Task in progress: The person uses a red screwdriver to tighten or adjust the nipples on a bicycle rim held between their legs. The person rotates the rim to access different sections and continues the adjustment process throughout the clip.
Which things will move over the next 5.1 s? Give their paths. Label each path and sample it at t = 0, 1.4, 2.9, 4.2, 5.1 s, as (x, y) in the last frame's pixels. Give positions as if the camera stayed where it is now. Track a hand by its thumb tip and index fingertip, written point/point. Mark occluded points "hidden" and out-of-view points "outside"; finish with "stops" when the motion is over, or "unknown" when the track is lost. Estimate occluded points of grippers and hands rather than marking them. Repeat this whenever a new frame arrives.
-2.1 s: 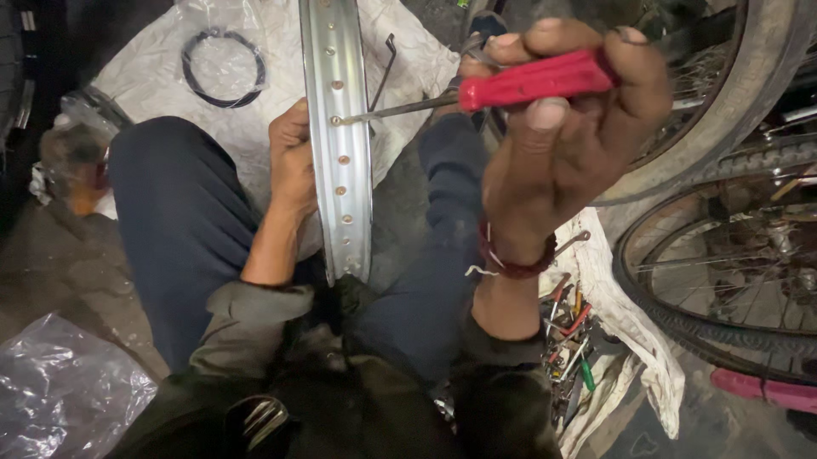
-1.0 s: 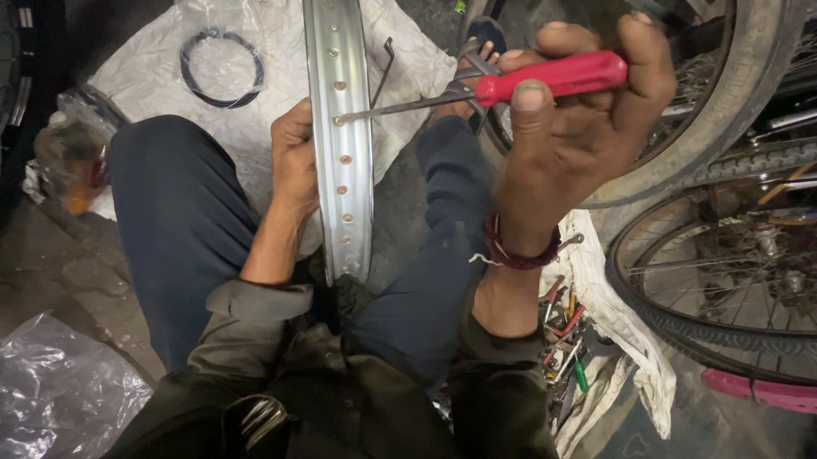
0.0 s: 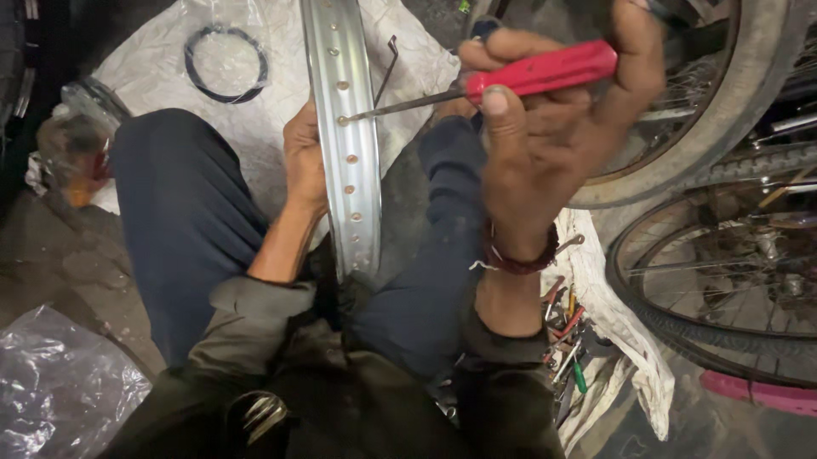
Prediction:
red-handled screwdriver: (485, 85) (475, 92) (547, 107) (403, 57) (491, 102)
silver spoked wheel rim: (346, 134) (349, 135) (358, 153) (369, 164) (372, 165)
left hand: (355, 129)/(356, 104) (353, 125)/(368, 102) (349, 123)/(346, 98) (377, 166)/(391, 145) (379, 181)/(392, 148)
right hand: (487, 84)/(623, 19) (446, 89)/(612, 54) (531, 87)/(700, 65) (383, 59)/(404, 46) (507, 92)/(698, 36)

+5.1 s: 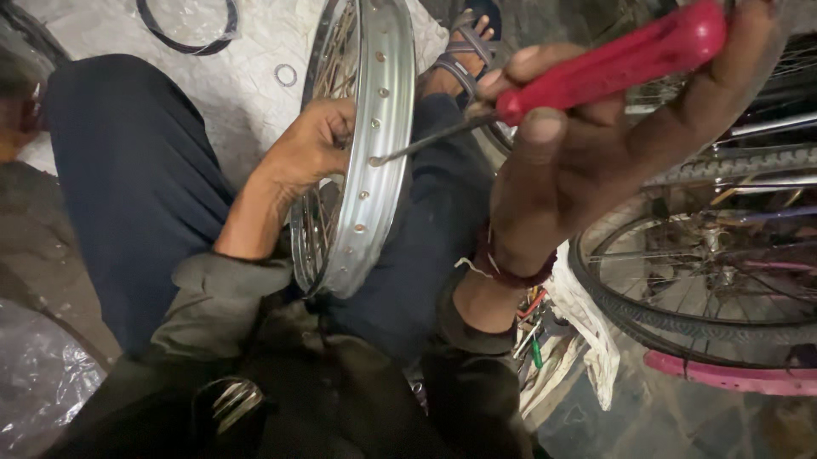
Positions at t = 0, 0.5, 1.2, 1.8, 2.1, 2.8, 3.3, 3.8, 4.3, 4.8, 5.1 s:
red-handled screwdriver: (523, 102) (511, 87) (455, 67) (452, 65) (499, 56) (471, 71) (480, 129) (479, 103) (548, 119) (538, 135) (574, 208)
silver spoked wheel rim: (365, 147) (363, 146) (360, 144) (358, 140) (358, 141) (353, 150) stops
left hand: (372, 164)/(388, 130) (376, 161)/(393, 128) (372, 156)/(389, 124) (372, 153)/(386, 119) (366, 152)/(386, 115) (363, 146)/(376, 120) (359, 138)/(368, 117) (362, 140)/(374, 111) (359, 125)/(364, 116) (357, 118)/(360, 93) (354, 126)/(346, 93)
right hand: (544, 95)/(742, 63) (531, 76)/(717, 31) (433, 70)/(578, 17) (408, 72)/(548, 11) (487, 39)/(650, 10) (435, 72)/(576, 16) (552, 72)/(606, 37) (541, 38)/outside (669, 124)/(699, 63) (680, 160)/(719, 107) (618, 243)/(670, 233)

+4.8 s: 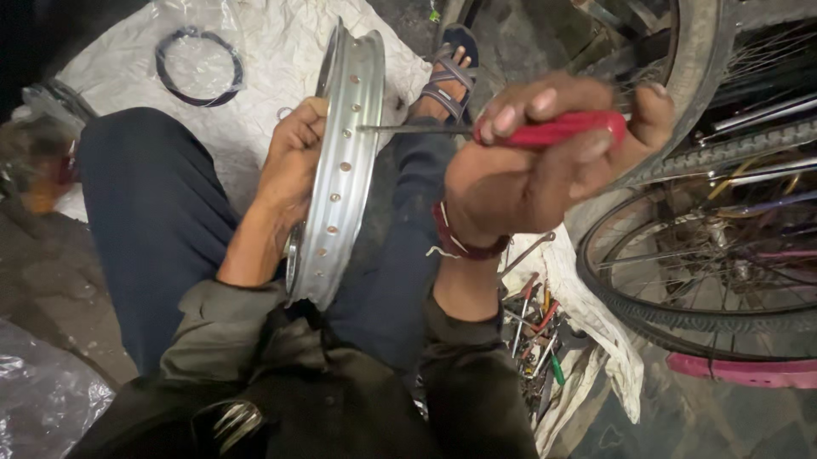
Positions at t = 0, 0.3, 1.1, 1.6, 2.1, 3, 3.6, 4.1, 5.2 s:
red-handled screwdriver: (495, 133) (528, 192) (397, 84) (387, 89) (395, 89) (388, 90) (386, 100) (384, 106) (468, 85)
left hand: (346, 140)/(347, 118) (344, 148)/(334, 118) (349, 139)/(331, 110) (347, 147)/(329, 128) (330, 167)/(338, 122) (337, 165)/(328, 142) (359, 123)/(332, 122) (356, 123)/(323, 113) (358, 161)/(369, 150)
right hand: (620, 140)/(649, 90) (573, 220)/(612, 204) (379, 90)/(371, 43) (367, 96)/(360, 46) (367, 95)/(370, 54) (368, 94)/(364, 51) (372, 109)/(360, 56) (374, 117)/(360, 61) (507, 81)/outside

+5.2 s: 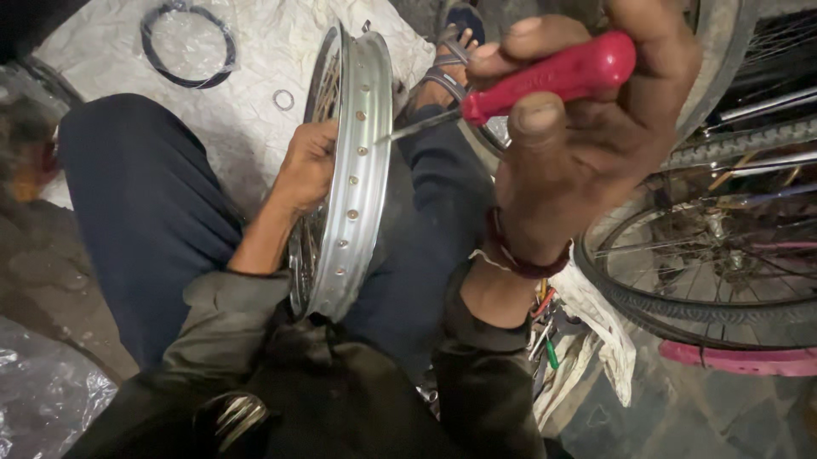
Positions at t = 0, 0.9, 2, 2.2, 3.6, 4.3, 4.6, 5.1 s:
red-handled screwdriver: (488, 105) (467, 115) (464, 107) (460, 106) (430, 107) (404, 90) (403, 91) (393, 93)
left hand: (360, 156)/(371, 145) (360, 156)/(372, 142) (361, 158)/(373, 144) (362, 160)/(372, 145) (338, 118)/(338, 159) (350, 134)/(374, 139) (346, 141)/(365, 149) (351, 137)/(375, 146)
right hand: (534, 107)/(622, 6) (491, 132)/(581, 44) (521, 110)/(603, 16) (517, 110)/(598, 22) (415, 109)/outside (366, 111)/(458, 25) (351, 108)/(443, 25) (360, 121)/(425, 30)

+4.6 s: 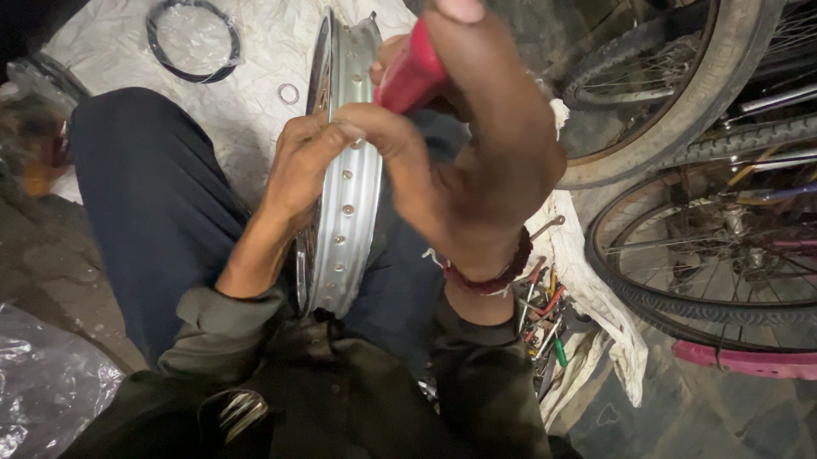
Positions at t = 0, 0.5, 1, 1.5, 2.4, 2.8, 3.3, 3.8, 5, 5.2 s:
red-handled screwdriver: (398, 88) (387, 90) (407, 92) (402, 96) (386, 82) (397, 76) (418, 59) (469, 131) (484, 155) (536, 145)
silver spoked wheel rim: (345, 168) (345, 169) (346, 168) (343, 167) (335, 172) (344, 168) (335, 188) (337, 156) (339, 186) (336, 175)
left hand: (346, 133)/(366, 141) (351, 128)/(376, 138) (356, 123)/(379, 138) (338, 109)/(368, 139) (330, 109)/(365, 134) (353, 141)/(373, 119) (346, 141)/(358, 117) (344, 148)/(356, 120) (335, 125)/(330, 103) (340, 97)/(334, 94)
right hand: (344, 104)/(441, 17) (352, 119)/(422, 22) (380, 114)/(465, 7) (373, 105)/(470, 14) (344, 93)/(443, 20) (362, 75)/(460, 17) (370, 79)/(455, 18) (467, 102)/(536, 71) (522, 162)/(623, 118) (635, 157)/(726, 137)

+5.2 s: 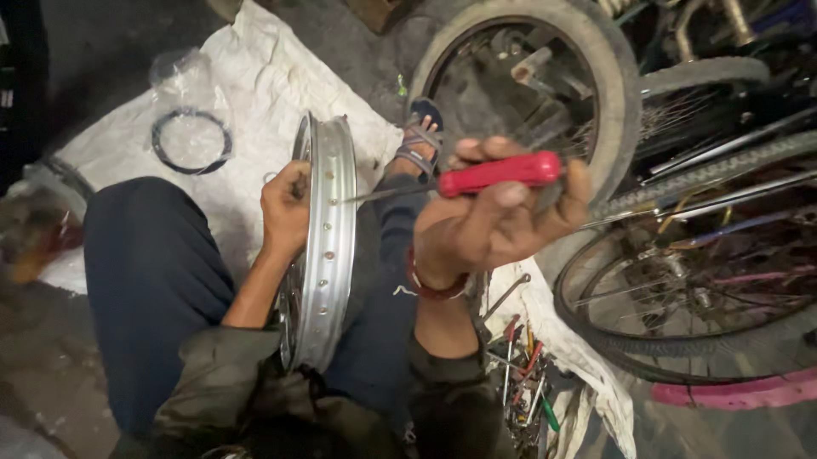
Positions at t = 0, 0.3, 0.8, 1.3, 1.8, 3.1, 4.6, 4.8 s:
red-handled screwdriver: (452, 184) (466, 159) (437, 139) (438, 137) (428, 137) (421, 118) (417, 117) (415, 125)
left hand: (323, 180)/(319, 178) (327, 180)/(328, 179) (331, 187)/(327, 189) (332, 186)/(329, 190) (333, 186)/(328, 193) (333, 186)/(318, 197) (328, 185)/(335, 187) (336, 190)/(345, 185)
right hand: (514, 183)/(568, 166) (534, 162)/(584, 138) (526, 126)/(523, 93) (528, 128)/(532, 88) (492, 134)/(510, 79) (418, 121)/(514, 67) (423, 114)/(499, 48) (412, 119)/(489, 62)

